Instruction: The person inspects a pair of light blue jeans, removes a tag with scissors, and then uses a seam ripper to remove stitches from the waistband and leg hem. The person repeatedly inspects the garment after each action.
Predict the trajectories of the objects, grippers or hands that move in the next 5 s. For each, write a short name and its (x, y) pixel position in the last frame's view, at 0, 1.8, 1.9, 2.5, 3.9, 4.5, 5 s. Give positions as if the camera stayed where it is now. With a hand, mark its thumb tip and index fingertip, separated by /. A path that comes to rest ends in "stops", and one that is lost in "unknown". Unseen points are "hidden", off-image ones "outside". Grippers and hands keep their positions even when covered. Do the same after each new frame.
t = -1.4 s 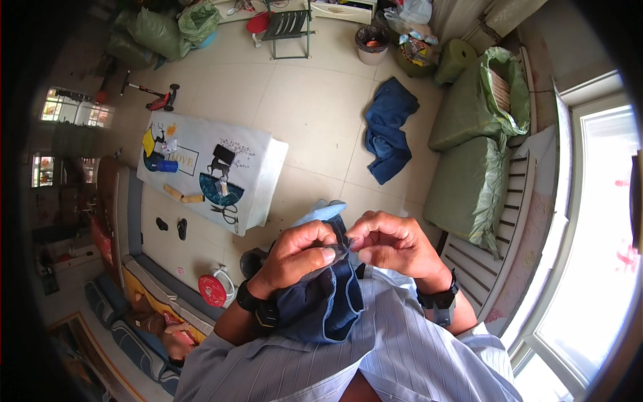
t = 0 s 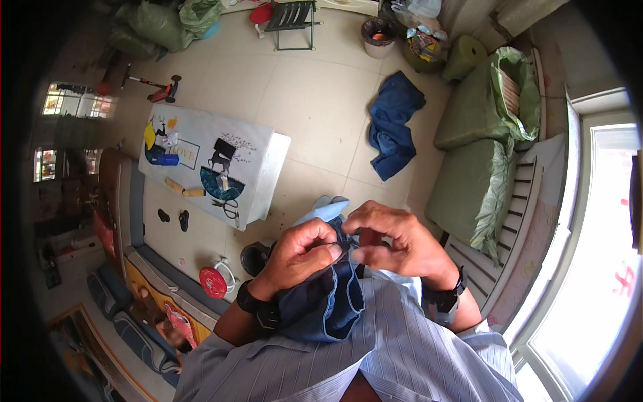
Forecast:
light blue jeans: (321, 289) (286, 276) (281, 273) (216, 247) (259, 247) (219, 240) (184, 238)
small black thread snips: (237, 221) (237, 221) (237, 221) (237, 221) (245, 204) (207, 193) (194, 194)
left hand: (333, 252)/(330, 250) (303, 247)/(303, 244) (298, 244)/(298, 242) (217, 237)/(223, 237) (258, 264)/(261, 263) (217, 242)/(219, 240) (182, 218)/(186, 213)
right hand: (365, 247)/(356, 237) (337, 194)/(339, 194) (331, 193)/(334, 192) (241, 197)/(243, 200) (248, 209)/(247, 208) (209, 191)/(206, 187) (193, 192)/(197, 199)

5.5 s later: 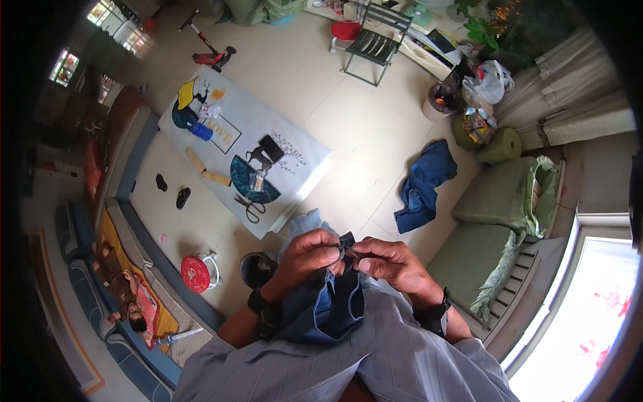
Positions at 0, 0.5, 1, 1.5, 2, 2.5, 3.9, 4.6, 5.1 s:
light blue jeans: (321, 293) (368, 312) (378, 309) (385, 303) (383, 301) (378, 305) (380, 306) (380, 310) (380, 312)
small black thread snips: (357, 258) (404, 274) (412, 269) (419, 262) (417, 260) (416, 263) stops
left hand: (333, 252)/(338, 252) (383, 266)/(385, 268) (393, 264)/(395, 264) (398, 259)/(399, 258) (398, 257)/(400, 256) (393, 258)/(395, 259) (394, 261)/(387, 260) (396, 269)/(388, 264) (395, 271)/(387, 265)
right hand: (360, 264)/(350, 256) (407, 279)/(391, 270) (414, 275)/(399, 266) (419, 269)/(406, 264) (418, 267)/(403, 260) (419, 266)/(404, 260) (417, 275)/(418, 256) (419, 279)/(422, 263) (418, 277)/(422, 265)

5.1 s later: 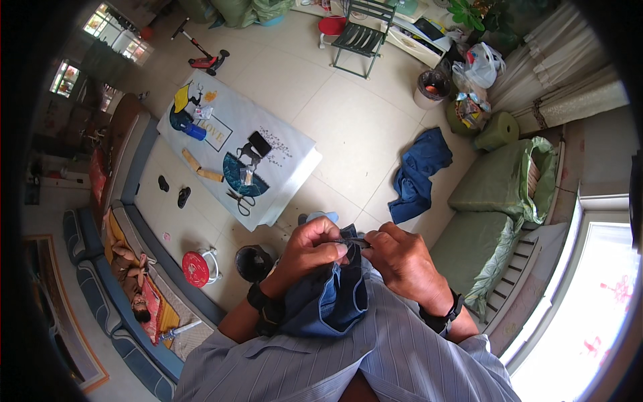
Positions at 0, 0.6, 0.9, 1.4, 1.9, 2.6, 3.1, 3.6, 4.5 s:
light blue jeans: (328, 291) (327, 289) (328, 286) (322, 276) (326, 264) (314, 240) (288, 222) (272, 222) (253, 199)
small black thread snips: (358, 242) (359, 241) (373, 235) (374, 284) (381, 258) (371, 230) (321, 170) (287, 180) (278, 178)
left hand: (342, 249)/(335, 244) (341, 244)/(338, 242) (341, 242)/(338, 240) (303, 218)/(307, 216) (325, 236)/(339, 224) (283, 268)/(275, 257) (281, 268)/(283, 262) (266, 267)/(270, 261) (249, 228)/(247, 225)
right hand: (367, 256)/(369, 243) (364, 256)/(365, 238) (369, 251)/(369, 239) (359, 311)/(350, 273) (362, 285)/(352, 257) (355, 260)/(351, 237) (321, 184)/(321, 181) (290, 190)/(290, 187) (270, 186)/(274, 191)

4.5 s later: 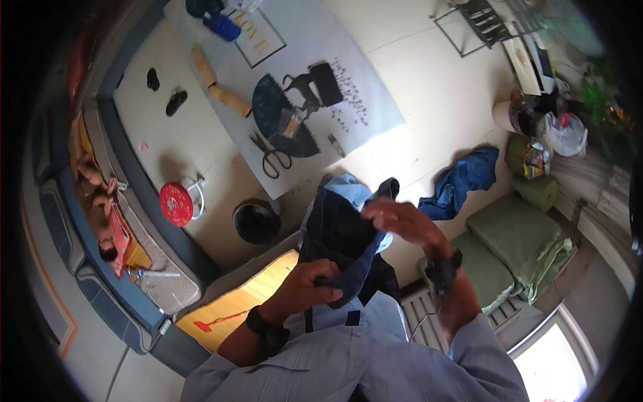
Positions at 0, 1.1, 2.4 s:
light blue jeans: (344, 236) (510, 373) (503, 370)
left hand: (338, 294)/(332, 285) (513, 368)/(513, 366) (489, 349)/(500, 339)
right hand: (376, 223)/(368, 217) (524, 369)/(534, 359) (541, 370)/(547, 360)

